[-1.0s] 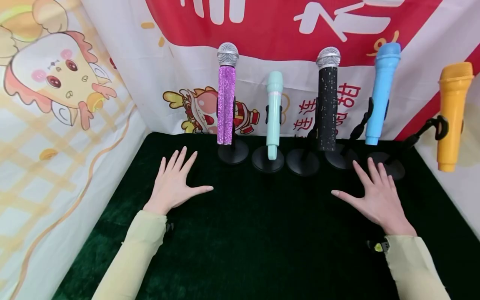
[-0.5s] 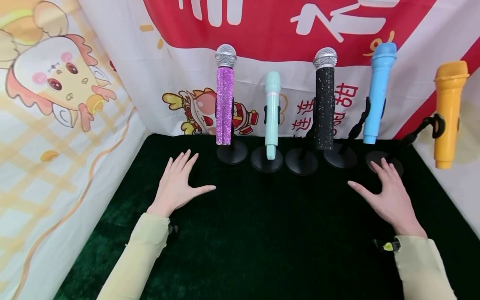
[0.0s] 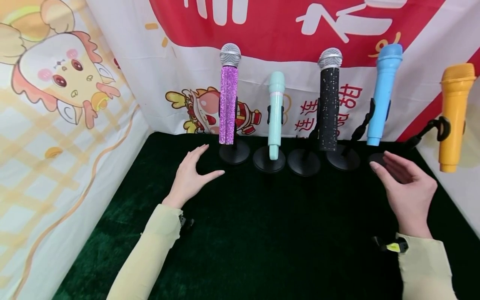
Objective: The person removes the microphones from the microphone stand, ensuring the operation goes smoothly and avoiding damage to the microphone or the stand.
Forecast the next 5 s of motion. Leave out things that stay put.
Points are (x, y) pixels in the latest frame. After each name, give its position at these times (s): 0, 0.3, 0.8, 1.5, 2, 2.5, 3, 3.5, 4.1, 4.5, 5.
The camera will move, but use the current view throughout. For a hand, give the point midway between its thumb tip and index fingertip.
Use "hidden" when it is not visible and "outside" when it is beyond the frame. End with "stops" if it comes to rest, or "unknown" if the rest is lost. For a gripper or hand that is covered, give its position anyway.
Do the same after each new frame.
purple glitter microphone: (228, 96) (228, 96) (228, 96) (227, 97) (229, 112) (238, 133) (268, 155) (268, 148) stops
black microphone stand with round base: (235, 148) (235, 148) (236, 145) (236, 148) (239, 152) (251, 172) (253, 195) stops
left hand: (211, 157) (216, 147) (228, 136) (231, 132) (228, 137) (235, 157) (258, 175) stops
right hand: (375, 159) (372, 149) (340, 138) (315, 139) (315, 141) (313, 144) (312, 146) (300, 151) (278, 141) (266, 133) (266, 129)

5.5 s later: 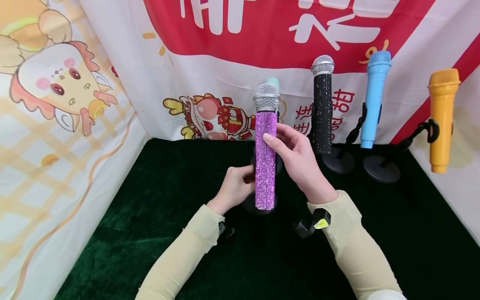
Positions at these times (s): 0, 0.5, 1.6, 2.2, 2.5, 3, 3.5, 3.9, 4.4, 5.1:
purple glitter microphone: (265, 148) (266, 145) (266, 129) (265, 132) (265, 132) (265, 132) (265, 131) (265, 129) (264, 125) (264, 118)
black microphone stand with round base: (253, 197) (254, 195) (260, 194) (259, 196) (260, 196) (260, 196) (260, 195) (260, 193) stops
right hand: (262, 130) (262, 126) (262, 110) (262, 113) (261, 123) (261, 131) (262, 128) (262, 125) (261, 120) (261, 112)

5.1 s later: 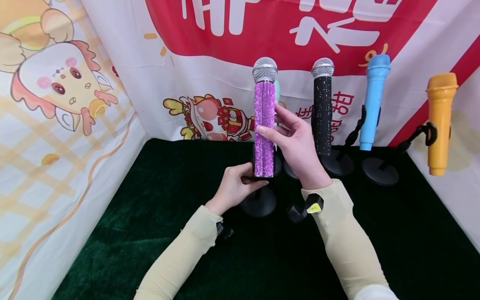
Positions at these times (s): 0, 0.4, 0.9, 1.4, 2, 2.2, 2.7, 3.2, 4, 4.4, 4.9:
purple glitter microphone: (264, 119) (265, 115) (265, 111) (265, 106) (266, 101) (266, 101) (266, 99) (267, 97) (293, 81) (302, 86) (315, 95)
black microphone stand with round base: (259, 190) (260, 189) (260, 179) stops
right hand: (262, 114) (262, 109) (262, 105) (262, 101) (264, 95) (264, 94) (263, 92) (265, 91) (292, 76) (300, 82) (311, 93)

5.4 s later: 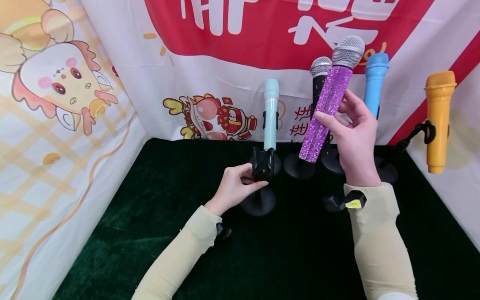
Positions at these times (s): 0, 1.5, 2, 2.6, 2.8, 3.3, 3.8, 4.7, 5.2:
purple glitter microphone: (329, 100) (367, 143) (390, 147) (398, 164) (394, 173) (395, 191) (402, 206) (407, 225) (407, 225)
right hand: (326, 99) (365, 144) (387, 147) (395, 162) (391, 171) (394, 186) (401, 201) (408, 217) (408, 219)

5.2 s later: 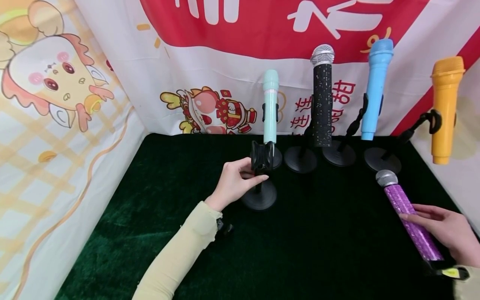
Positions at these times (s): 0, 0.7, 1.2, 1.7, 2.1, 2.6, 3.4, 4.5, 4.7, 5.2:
right hand: (409, 209) (410, 198) (392, 184) (361, 174) (329, 178) (304, 177) (276, 159) (257, 149) stops

